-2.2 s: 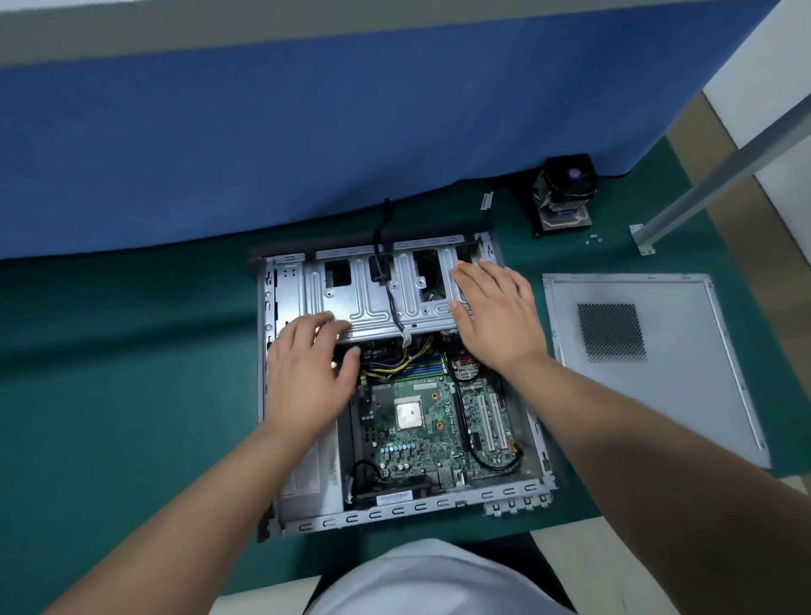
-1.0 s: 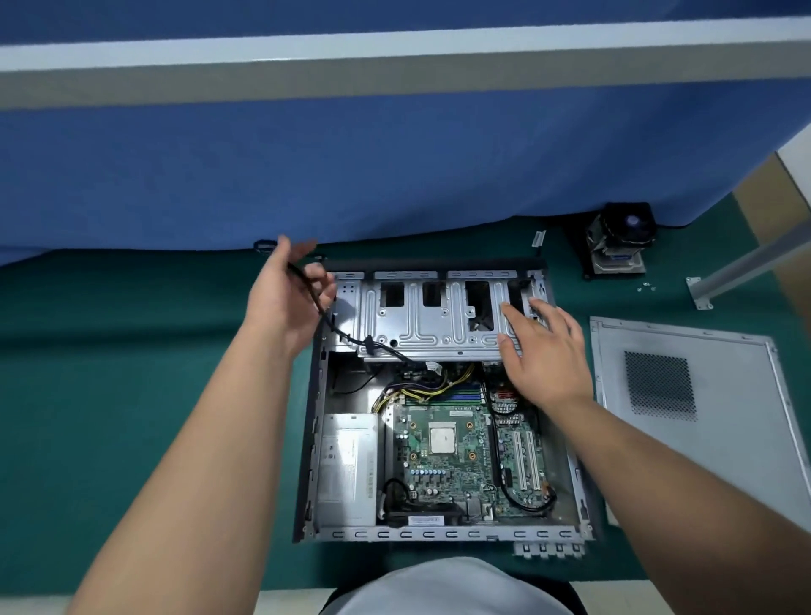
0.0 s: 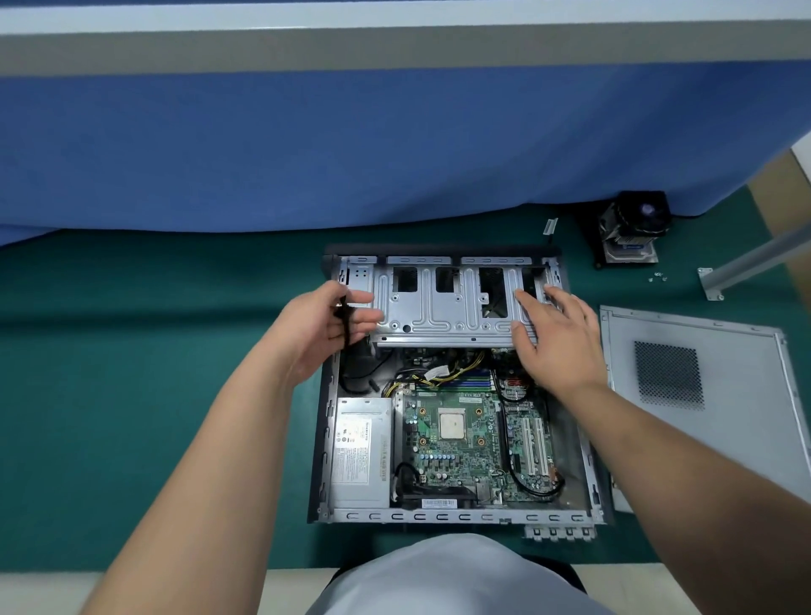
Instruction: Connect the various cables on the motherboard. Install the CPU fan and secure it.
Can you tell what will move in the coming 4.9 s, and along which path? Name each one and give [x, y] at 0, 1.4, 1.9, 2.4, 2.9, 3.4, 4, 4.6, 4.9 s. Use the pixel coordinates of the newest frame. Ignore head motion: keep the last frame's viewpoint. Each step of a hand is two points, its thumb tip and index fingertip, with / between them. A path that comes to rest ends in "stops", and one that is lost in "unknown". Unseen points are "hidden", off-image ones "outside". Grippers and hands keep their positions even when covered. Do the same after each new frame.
black SATA power cable: [343, 312] [308, 310] [309, 316] [291, 326] [314, 327] stops
left hand: [346, 295]/[372, 302] [300, 307]/[303, 296] [303, 307]/[305, 301] [274, 326]/[283, 335] [374, 361]/[362, 354] [362, 344]/[360, 338] [356, 348]/[361, 334] [481, 270]/[477, 253] [493, 260]/[483, 246]
right hand: [520, 321]/[524, 294] [520, 320]/[524, 293] [521, 320]/[524, 292] [521, 321]/[524, 292] [521, 321]/[524, 293] [522, 320]/[525, 293] [521, 320]/[524, 292] [554, 299]/[548, 278] [621, 236]/[629, 227]

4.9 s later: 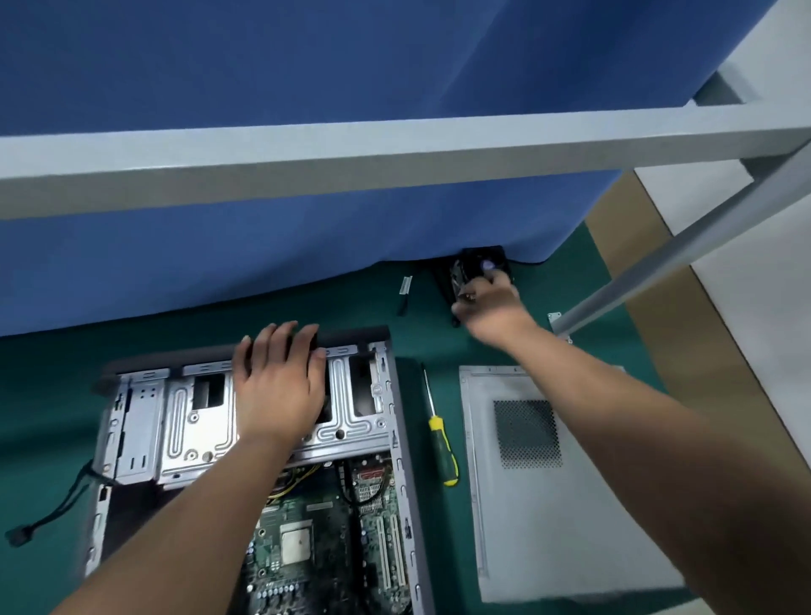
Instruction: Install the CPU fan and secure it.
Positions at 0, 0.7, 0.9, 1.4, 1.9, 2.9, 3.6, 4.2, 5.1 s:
black CPU fan with heatsink: [480, 270] [480, 273] [465, 290] [309, 500] [232, 568] [188, 444] [190, 453] [257, 555] [291, 554]
left hand: [313, 354]/[309, 333] [313, 353]/[304, 337] [314, 350]/[310, 333] [296, 530]/[305, 480] outside/[216, 529] [172, 457]/[198, 448] [175, 467]/[176, 450] [215, 586]/[248, 505] [186, 535]/[185, 553]
right hand: [456, 304]/[468, 290] [463, 277]/[487, 281] [443, 316]/[473, 318] [291, 573]/[309, 524] [267, 541]/[253, 522] outside outside/[236, 582] [268, 613]/[229, 502] outside/[277, 494]

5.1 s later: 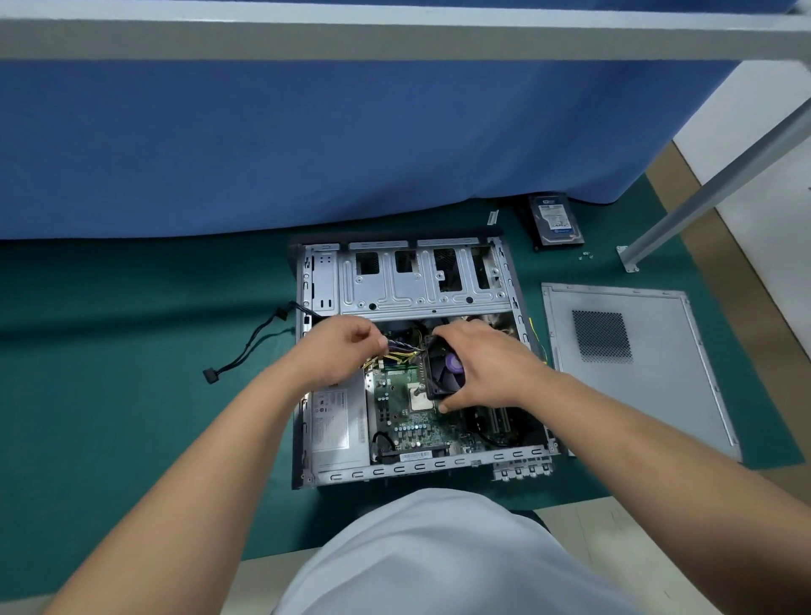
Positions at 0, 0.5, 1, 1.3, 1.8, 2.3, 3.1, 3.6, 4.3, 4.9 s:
black CPU fan with heatsink: [447, 366] [431, 385] [424, 401] [423, 397] [422, 400] [411, 394] [422, 396] stops
green and yellow screwdriver: [532, 326] [532, 326] [532, 326] [532, 326] [532, 326] [532, 326] [532, 326] [532, 326] [533, 322] [562, 292]
left hand: [383, 336]/[380, 350] [360, 330]/[359, 328] [359, 337]/[362, 330] [359, 336]/[361, 330] [359, 339]/[362, 331] [354, 345]/[358, 337] [371, 331]/[360, 341] [416, 383]/[421, 354] [439, 418]/[432, 362] [446, 421]/[438, 354]
right hand: [437, 410]/[432, 328] [417, 421]/[418, 348] [415, 434]/[413, 365] [411, 429]/[413, 362] [408, 432]/[412, 366] [394, 379]/[413, 376] [390, 378]/[410, 370] [486, 360]/[486, 352] [530, 364]/[547, 357] [569, 330]/[560, 327]

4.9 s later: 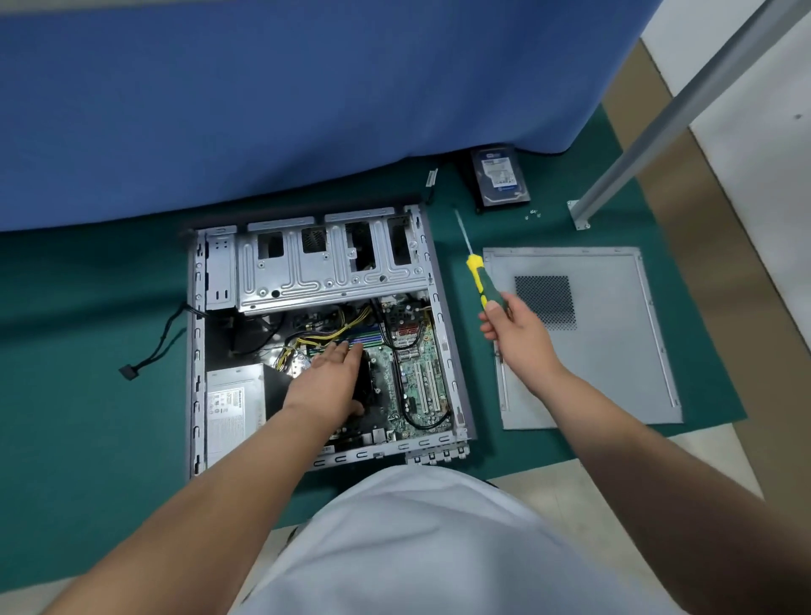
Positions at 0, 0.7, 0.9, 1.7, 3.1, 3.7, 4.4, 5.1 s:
green and yellow screwdriver: [476, 266] [396, 338] [411, 327] [390, 338] [367, 344] stops
left hand: [364, 408]/[357, 338] [356, 377]/[358, 352] [343, 401]/[352, 346] [336, 407]/[346, 345] [332, 398]/[359, 377] stops
right hand: [490, 305]/[484, 302] [410, 309]/[424, 291] [419, 313]/[429, 290] [396, 327]/[403, 303] [353, 331]/[367, 318] [393, 323]/[359, 323] [370, 338]/[362, 331] [359, 321]/[373, 324]

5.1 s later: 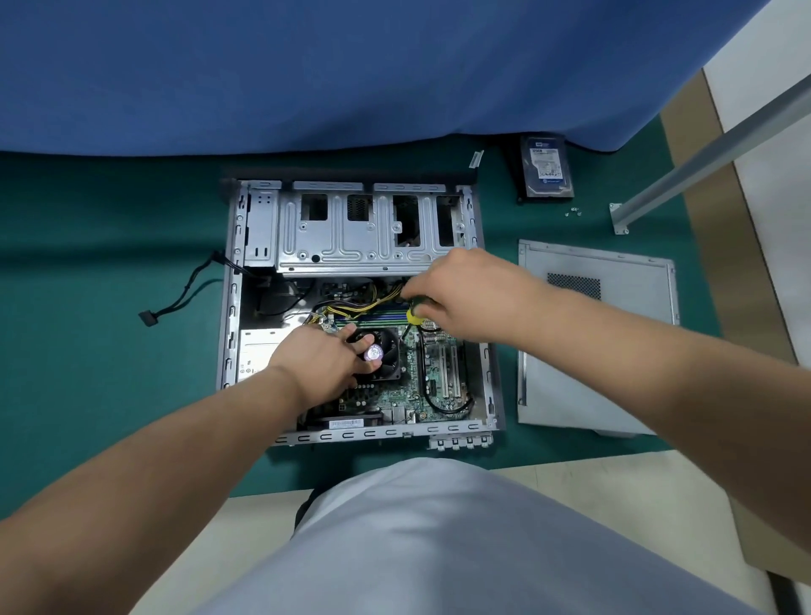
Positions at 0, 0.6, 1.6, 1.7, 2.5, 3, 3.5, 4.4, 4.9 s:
green and yellow screwdriver: [414, 317] [418, 322] [418, 316] [418, 317] [416, 320] [416, 320] [417, 322] [432, 327] [430, 342]
right hand: [412, 298]/[421, 303] [431, 316]/[419, 307] [425, 308]/[407, 293] [445, 311]/[408, 301] [401, 286]/[443, 293] [409, 299]/[432, 301] [413, 310]/[410, 290] [434, 316]/[449, 293] [432, 330]/[446, 306]

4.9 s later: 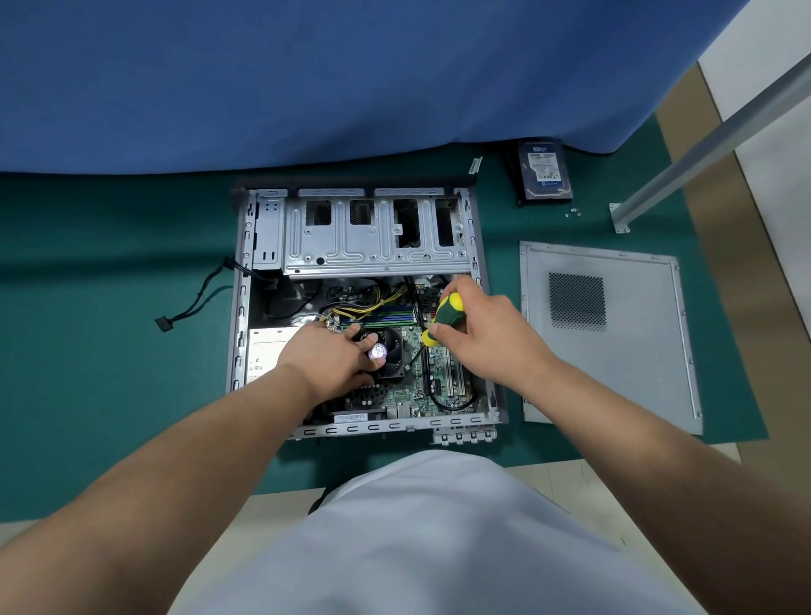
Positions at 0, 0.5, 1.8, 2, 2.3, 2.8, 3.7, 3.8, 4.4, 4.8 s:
green and yellow screwdriver: [430, 336] [429, 341] [420, 357] [411, 343] [408, 344] [411, 349] [416, 357] [416, 356] [421, 353] hidden
right hand: [432, 324]/[444, 300] [431, 330]/[442, 307] [451, 345]/[417, 346] [397, 348]/[430, 336] [387, 359]/[395, 331] [386, 332]/[437, 328] [454, 349]/[420, 347] [450, 347]/[431, 345] [435, 345]/[421, 339] [404, 351]/[393, 324]

